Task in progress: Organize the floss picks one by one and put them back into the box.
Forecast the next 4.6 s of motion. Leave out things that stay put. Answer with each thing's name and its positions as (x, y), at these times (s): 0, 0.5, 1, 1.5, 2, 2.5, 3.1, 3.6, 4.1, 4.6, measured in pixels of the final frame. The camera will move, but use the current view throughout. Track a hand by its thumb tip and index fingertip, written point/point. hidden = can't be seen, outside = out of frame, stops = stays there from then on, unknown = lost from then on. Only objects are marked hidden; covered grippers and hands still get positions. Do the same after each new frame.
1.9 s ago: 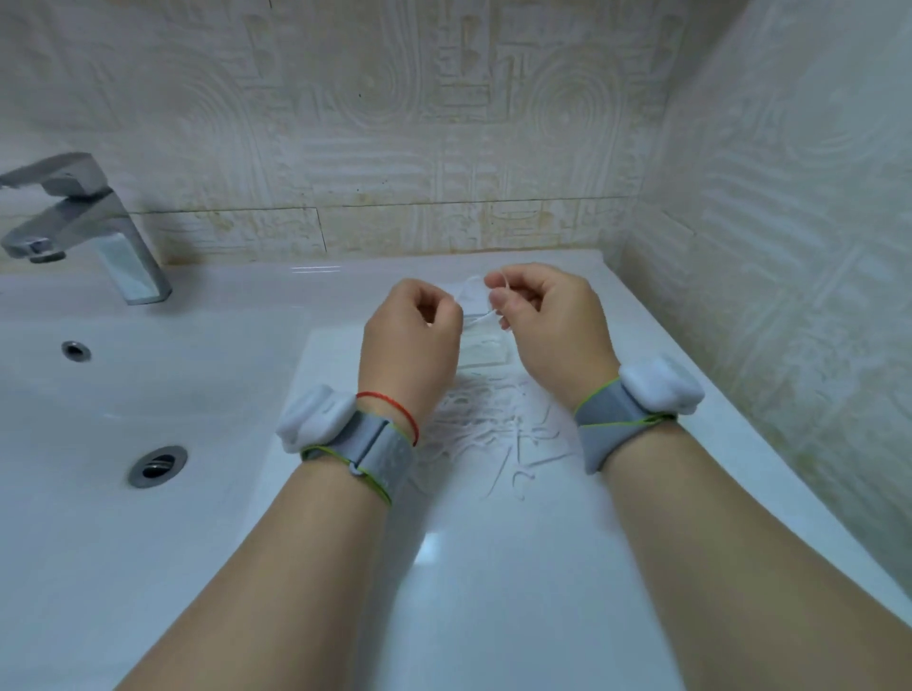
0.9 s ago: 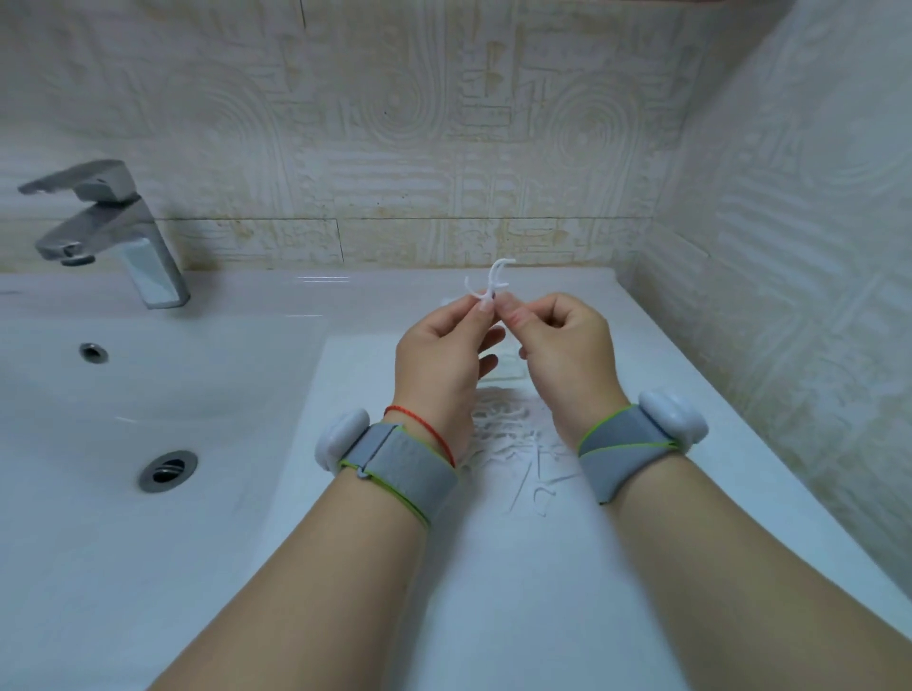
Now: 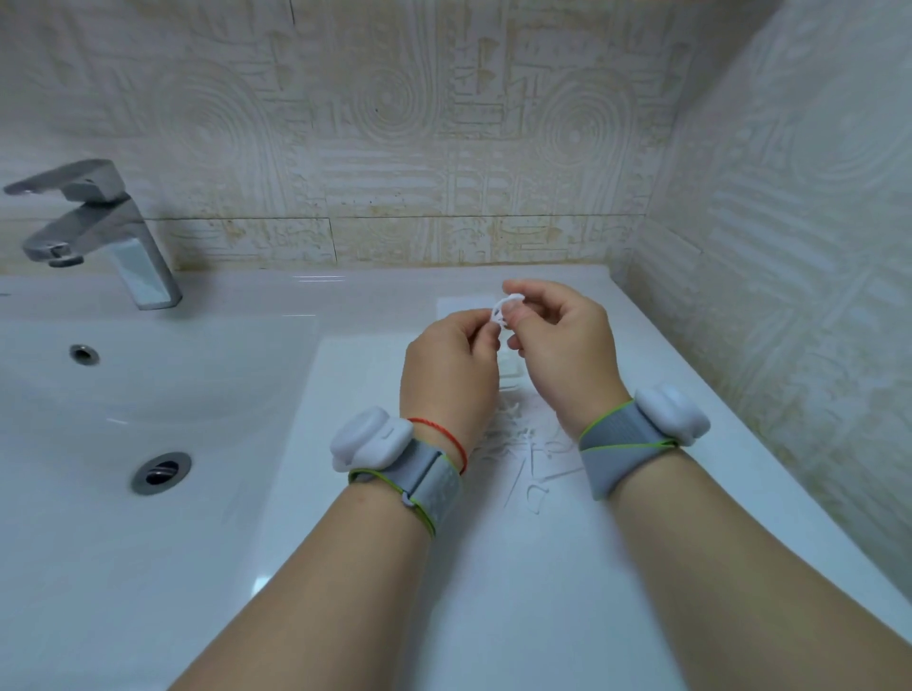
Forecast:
pile of white floss picks: (510, 433) (510, 433) (510, 433) (510, 433) (510, 433) (510, 433) (520, 462) (518, 437) (503, 439) (511, 441)
small bunch of white floss picks: (503, 309) (502, 314) (495, 326) (488, 338) (485, 354) (477, 360) (477, 360) (477, 360) (477, 360) hidden
small bunch of white floss picks: hidden hidden hidden hidden hidden hidden hidden hidden (501, 420) (525, 388)
left hand: (492, 313)/(510, 319) (492, 316)/(517, 329) (477, 327)/(488, 324) (458, 352)/(467, 352) (464, 355)/(473, 359) (438, 348)/(434, 327) (554, 478)/(490, 405) (529, 441)/(486, 398) (487, 424)/(484, 404) (486, 411)/(494, 401)
right hand: (508, 299)/(503, 279) (508, 295)/(496, 295) (507, 307)/(503, 305) (509, 317)/(508, 319) (503, 333)/(500, 348) (519, 362)/(514, 380) (534, 400)/(529, 406) (540, 393)/(514, 359) (520, 418)/(507, 414) (543, 381)/(531, 383)

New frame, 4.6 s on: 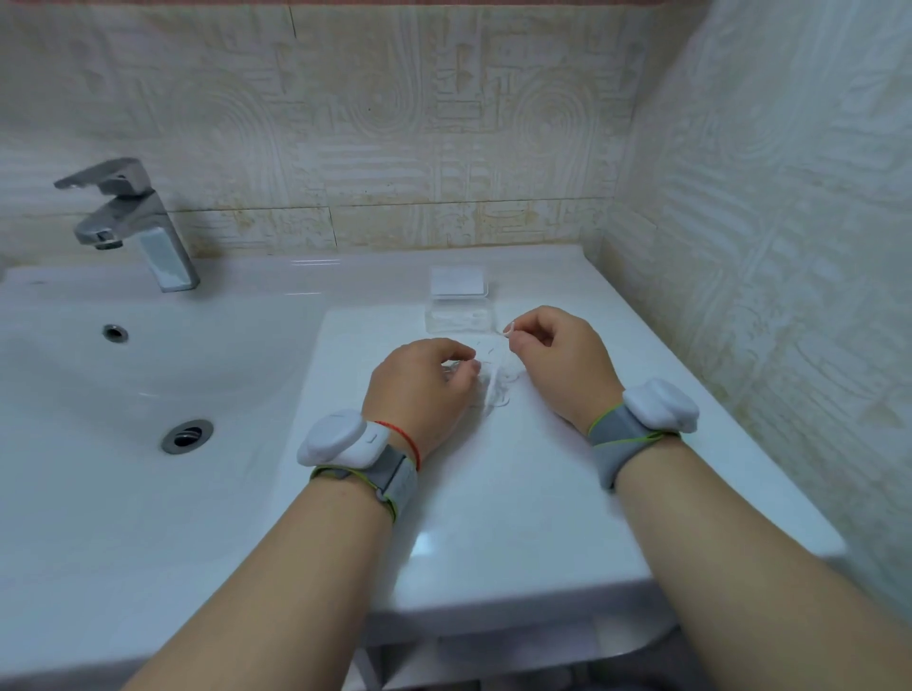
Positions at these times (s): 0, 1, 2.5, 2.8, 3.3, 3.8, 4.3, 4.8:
small bunch of white floss picks: (500, 339) (504, 326) (463, 329) (463, 332) (454, 324) (463, 331) (474, 318) (482, 318)
left hand: (468, 357)/(475, 351) (476, 372)/(485, 357) (419, 323)/(434, 301) (448, 317)/(457, 312) (429, 321)/(441, 310) (425, 318)/(437, 309) (447, 316)/(464, 307) (468, 329)/(487, 305)
right hand: (515, 333)/(505, 334) (517, 328)/(507, 329) (492, 340)/(484, 345) (481, 342)/(472, 340) (466, 369)/(469, 358) (490, 335)/(486, 337) (494, 307)/(487, 307) (483, 323)/(485, 321)

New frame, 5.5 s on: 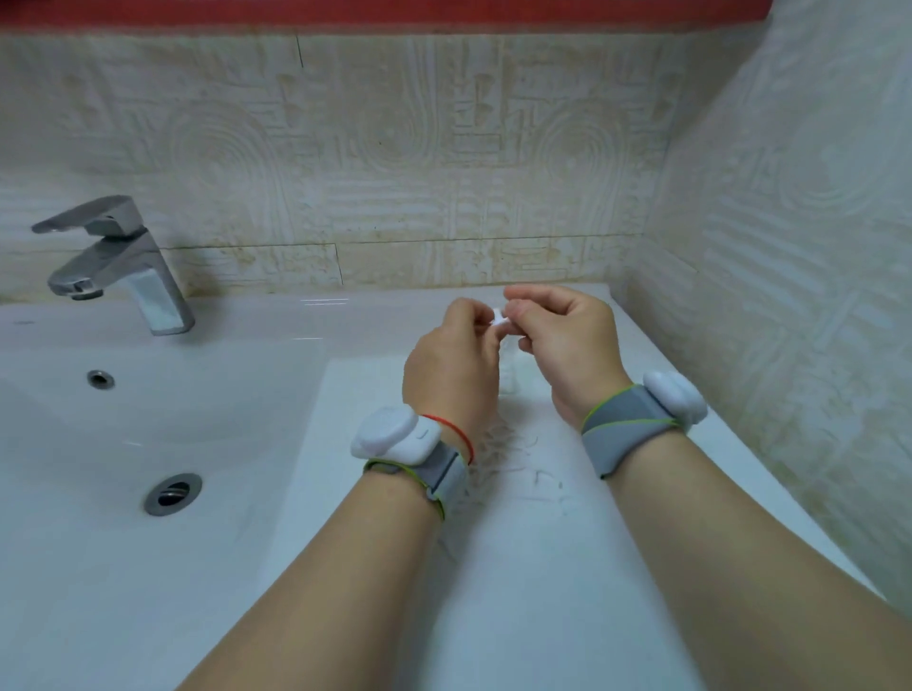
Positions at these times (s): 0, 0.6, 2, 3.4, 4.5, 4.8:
clear plastic box with white label: (509, 373) (509, 373) (509, 373) (473, 360) (471, 385) (471, 385)
pile of white floss picks: (502, 453) (502, 453) (502, 453) (502, 453) (536, 475) (544, 479)
small bunch of white floss picks: (499, 318) (488, 324) (487, 351) (488, 377) hidden hidden
left hand: (500, 317)/(489, 314) (469, 336)/(482, 339) (455, 366)/(462, 367) (463, 371)/(465, 363) (557, 483)/(500, 425) (549, 468)/(501, 410)
right hand: (509, 304)/(504, 288) (490, 319)/(487, 310) (507, 332)/(503, 337) (545, 348)/(550, 361) (507, 403)/(493, 384) (538, 409)/(517, 378)

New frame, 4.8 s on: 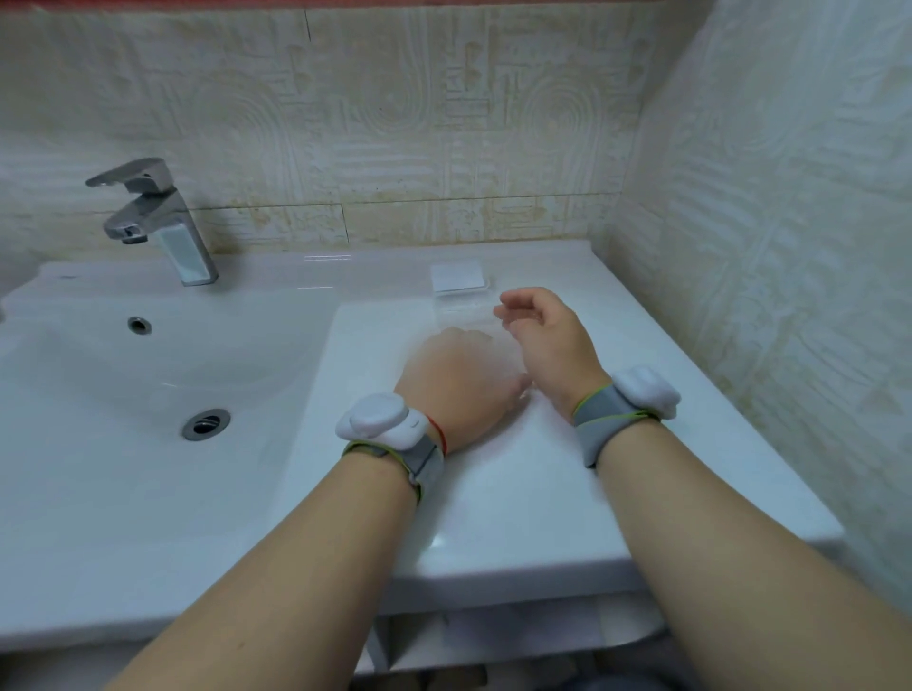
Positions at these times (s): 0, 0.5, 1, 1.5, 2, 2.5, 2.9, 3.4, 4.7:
pile of white floss picks: (522, 389) (486, 372) stops
small bunch of white floss picks: hidden (493, 361) (480, 345) (505, 312) (462, 263) (454, 265) (437, 262) (433, 268) (475, 277)
left hand: (523, 371)/(486, 333) (481, 366)/(476, 342) (452, 359)/(463, 344) (462, 336)/(467, 337) (431, 258)/(429, 270) (451, 258)/(457, 254) (428, 257)/(426, 253) (418, 262)/(418, 255) (468, 284)/(471, 300)
right hand: (516, 328)/(498, 303) (491, 368)/(476, 351) (499, 342)/(493, 335) (536, 299)/(535, 293) (486, 263)/(482, 256) (465, 268)/(459, 263) (464, 280)/(467, 269) (465, 286)/(464, 280) (482, 262)/(478, 265)

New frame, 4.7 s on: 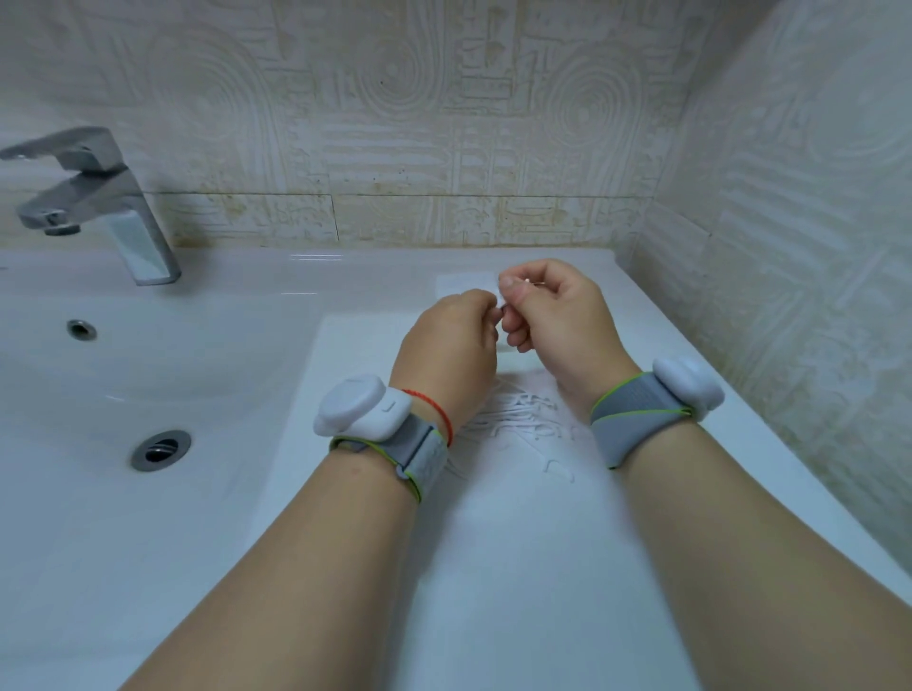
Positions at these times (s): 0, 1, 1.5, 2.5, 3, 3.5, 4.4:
clear plastic box with white label: (475, 289) (475, 289) (491, 324) (490, 325) (513, 345) stops
small bunch of white floss picks: (500, 303) (495, 307) (491, 335) (495, 345) (495, 345) hidden hidden
left hand: (484, 306)/(487, 325) (470, 328)/(466, 297) (470, 342)/(478, 348) (470, 339)/(480, 340) (440, 345)/(431, 329) (549, 460)/(476, 383) (543, 438)/(503, 394)
right hand: (503, 279)/(498, 283) (525, 285)/(522, 285) (500, 308)/(500, 303) (525, 311)/(525, 325) (548, 343)/(561, 373) (524, 376)/(504, 374) (543, 387)/(516, 359)

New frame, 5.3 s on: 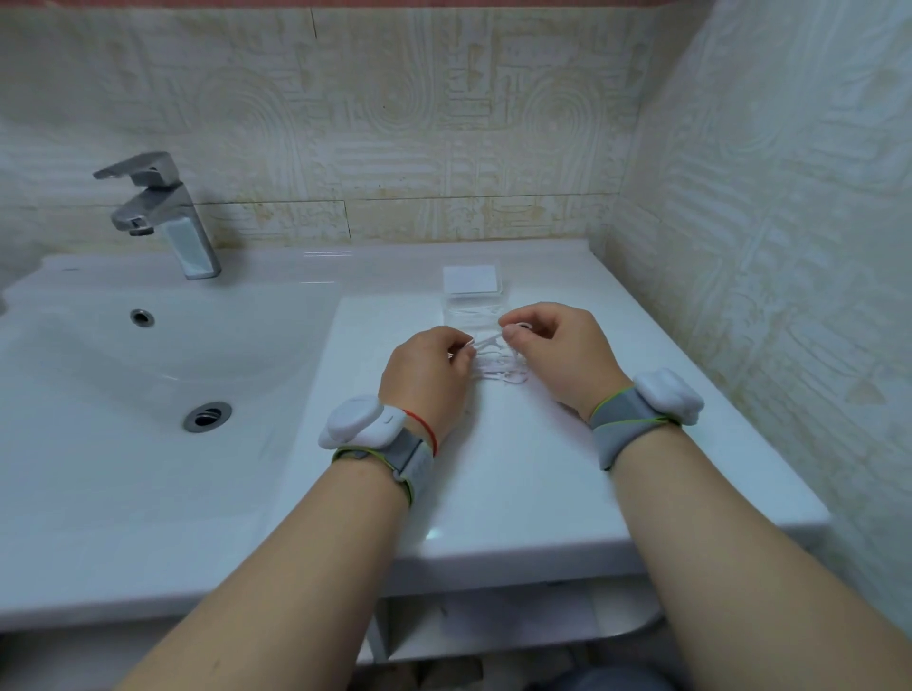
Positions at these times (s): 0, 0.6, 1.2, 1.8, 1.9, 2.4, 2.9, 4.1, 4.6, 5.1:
small bunch of white floss picks: (487, 339) (494, 322) (496, 235) (480, 257) (486, 259) (489, 263) (491, 261) (483, 265) (483, 266) (499, 272)
left hand: (464, 342)/(469, 339) (458, 315)/(466, 318) (488, 238)/(501, 228) (478, 259)/(488, 245) (480, 261)/(490, 247) (483, 275)/(499, 257) (492, 263)/(500, 253) (466, 249)/(470, 247) (472, 271)/(473, 254) (495, 270)/(497, 266)
right hand: (506, 330)/(498, 325) (524, 312)/(526, 300) (500, 234)/(504, 217) (485, 262)/(486, 252) (490, 261)/(491, 252) (495, 251)/(498, 246) (501, 251)/(509, 243) (504, 239)/(500, 240) (502, 242)/(498, 242) (499, 247)/(497, 248)

